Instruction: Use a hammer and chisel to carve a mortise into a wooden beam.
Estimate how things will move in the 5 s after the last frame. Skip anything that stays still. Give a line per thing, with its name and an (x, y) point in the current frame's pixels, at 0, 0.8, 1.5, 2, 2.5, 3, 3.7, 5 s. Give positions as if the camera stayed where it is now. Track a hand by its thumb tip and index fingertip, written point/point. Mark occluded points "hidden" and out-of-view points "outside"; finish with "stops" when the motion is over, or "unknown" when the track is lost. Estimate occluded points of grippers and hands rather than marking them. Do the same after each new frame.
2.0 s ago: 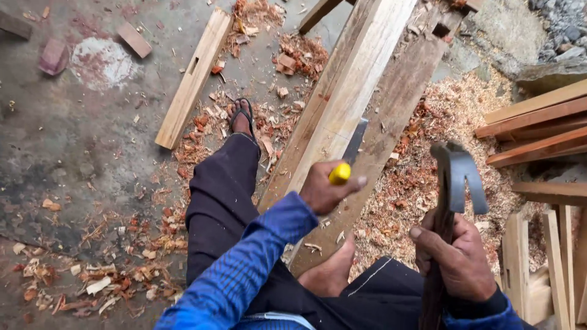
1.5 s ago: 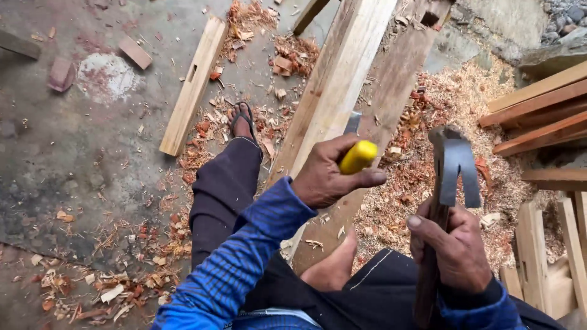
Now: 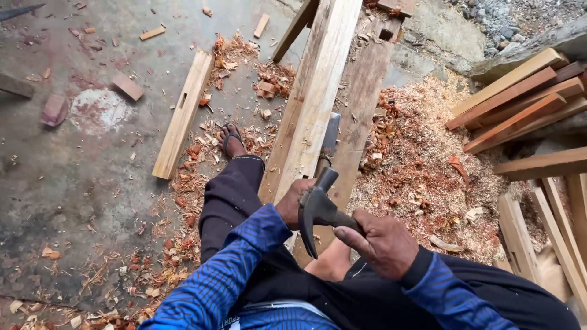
claw hammer with dark wooden handle: (335, 218) (376, 193) (378, 183) (355, 190) (328, 207) (359, 196) (363, 206) (360, 193)
yellow-handled chisel: hidden (308, 192) (319, 137) (300, 177) (302, 185) (304, 193) (306, 203) (307, 198)
left hand: (331, 211)/(325, 202) (330, 202)/(314, 198) (349, 131)/(331, 139) (326, 179)/(313, 184) (329, 194)/(317, 190) (317, 194)/(309, 193) (319, 201)/(312, 201) (328, 204)/(313, 201)
right hand: (340, 235)/(361, 234) (379, 212)/(367, 214) (382, 201)/(365, 203) (363, 211)/(350, 211) (336, 226)/(350, 226) (365, 221)/(359, 224) (368, 231)/(361, 225) (364, 218)/(351, 215)

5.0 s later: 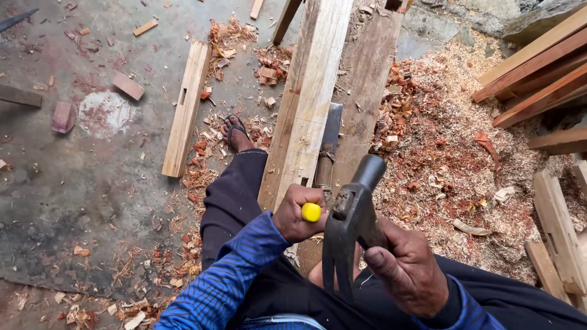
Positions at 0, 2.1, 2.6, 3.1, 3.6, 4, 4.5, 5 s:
claw hammer with dark wooden handle: (360, 227) (360, 165) stops
yellow-handled chisel: (309, 214) (306, 230) (306, 246) (301, 242) (301, 234) (304, 240) (307, 247) (302, 242)
left hand: (332, 219)/(316, 216) (310, 255)/(312, 247) (301, 256)/(296, 234) (299, 251)/(303, 235) (296, 241)/(301, 227) (299, 245)/(303, 232) (302, 255)/(302, 239) (298, 246)/(302, 234)
right hand: (367, 252)/(355, 239) (323, 214)/(322, 204) (309, 241)/(290, 245) (302, 235)/(287, 244) (305, 226)/(290, 230) (310, 232)/(295, 238) (311, 241)/(296, 245) (309, 233)/(294, 237)

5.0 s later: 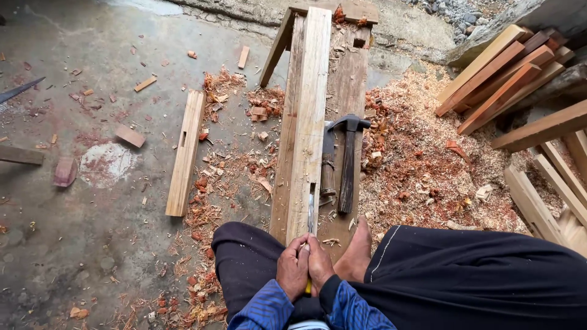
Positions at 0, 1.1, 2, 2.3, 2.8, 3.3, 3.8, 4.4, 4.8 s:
claw hammer with dark wooden handle: (349, 158) (349, 158) (349, 158) (349, 158) (349, 158) (349, 158) (349, 158) (345, 146) (352, 154)
yellow-handled chisel: (309, 246) (307, 254) (302, 201) (305, 225) (308, 229) (308, 233) (308, 224) (309, 228) (302, 227)
left hand: (306, 247)/(308, 237) (300, 250)/(302, 246) (302, 217)/(299, 200) (305, 244)/(305, 226) (308, 243)/(309, 227) (309, 243)/(311, 228) (309, 237)/(313, 223) (316, 262)/(322, 242) (320, 250)/(309, 240)
right hand: (314, 237)/(300, 245) (312, 251)/(302, 251) (306, 207)/(308, 193) (309, 228)/(308, 215) (310, 232)/(308, 220) (312, 234)/(310, 222) (312, 226)/(310, 216) (337, 174)/(350, 163) (343, 167)/(348, 169)

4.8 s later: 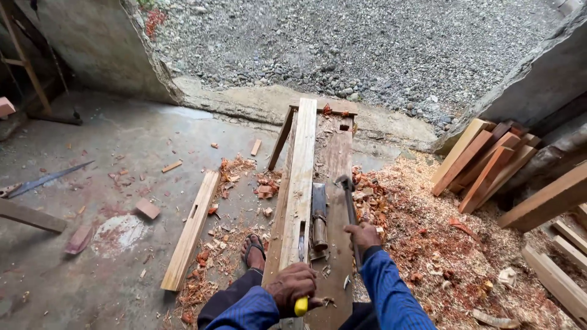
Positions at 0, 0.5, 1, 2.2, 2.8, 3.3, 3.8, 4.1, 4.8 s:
claw hammer with dark wooden handle: (351, 213) outside outside outside outside outside outside outside outside
yellow-handled chisel: (301, 278) (307, 285) (308, 283) (306, 277) (315, 264) (312, 295) (315, 295) (313, 296) (317, 291)
left hand: (321, 304)/(308, 294) (329, 309)/(315, 299) (329, 313)/(314, 300) (326, 303)/(316, 293) (335, 283)/(320, 275) (333, 326)/(320, 315) (334, 324)/(321, 311) (334, 324)/(321, 312) (341, 319)/(323, 306)
right hand: (345, 229)/(351, 232) outside outside outside unknown

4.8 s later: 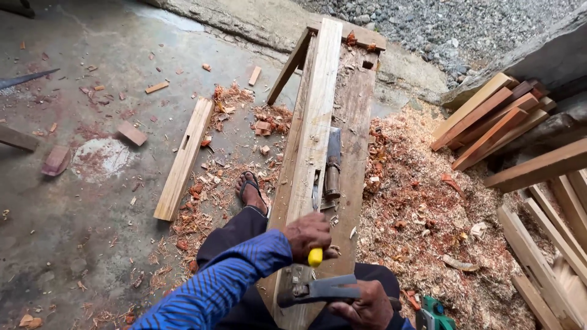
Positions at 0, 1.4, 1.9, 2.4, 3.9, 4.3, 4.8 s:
claw hammer with dark wooden handle: (332, 291) (334, 299) (323, 274) (341, 299) (347, 321) (335, 285) (349, 315)
yellow-handled chisel: (316, 229) (311, 229) (309, 226) (310, 225) (310, 239) stops
left hand: (336, 256)/(320, 243) (328, 258)/(315, 246) (321, 252)/(315, 243) (324, 251)/(314, 239) (328, 265)/(317, 255) (326, 261)/(314, 253) (323, 264)/(314, 256)
right hand: (332, 308)/(332, 293) (328, 294)/(342, 283) (324, 293)/(326, 274) (331, 291)/(342, 280) outside/(354, 315) (330, 298)/(349, 283) outside/(346, 308)

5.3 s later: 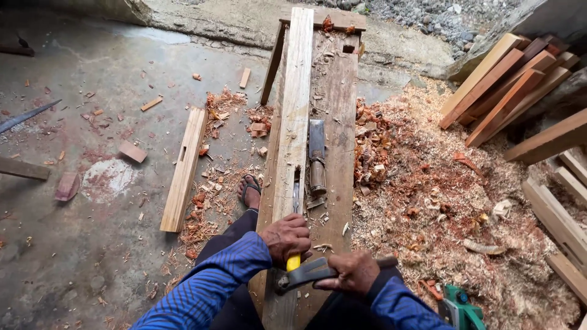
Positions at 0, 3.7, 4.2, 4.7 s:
claw hammer with dark wooden handle: (326, 270) hidden hidden (415, 197)
yellow-handled chisel: (294, 231) (336, 194) (326, 181) (331, 176)
left hand: (309, 255)/(300, 246) (371, 201)/(355, 200) (357, 182)/(344, 186) (351, 175)/(346, 173)

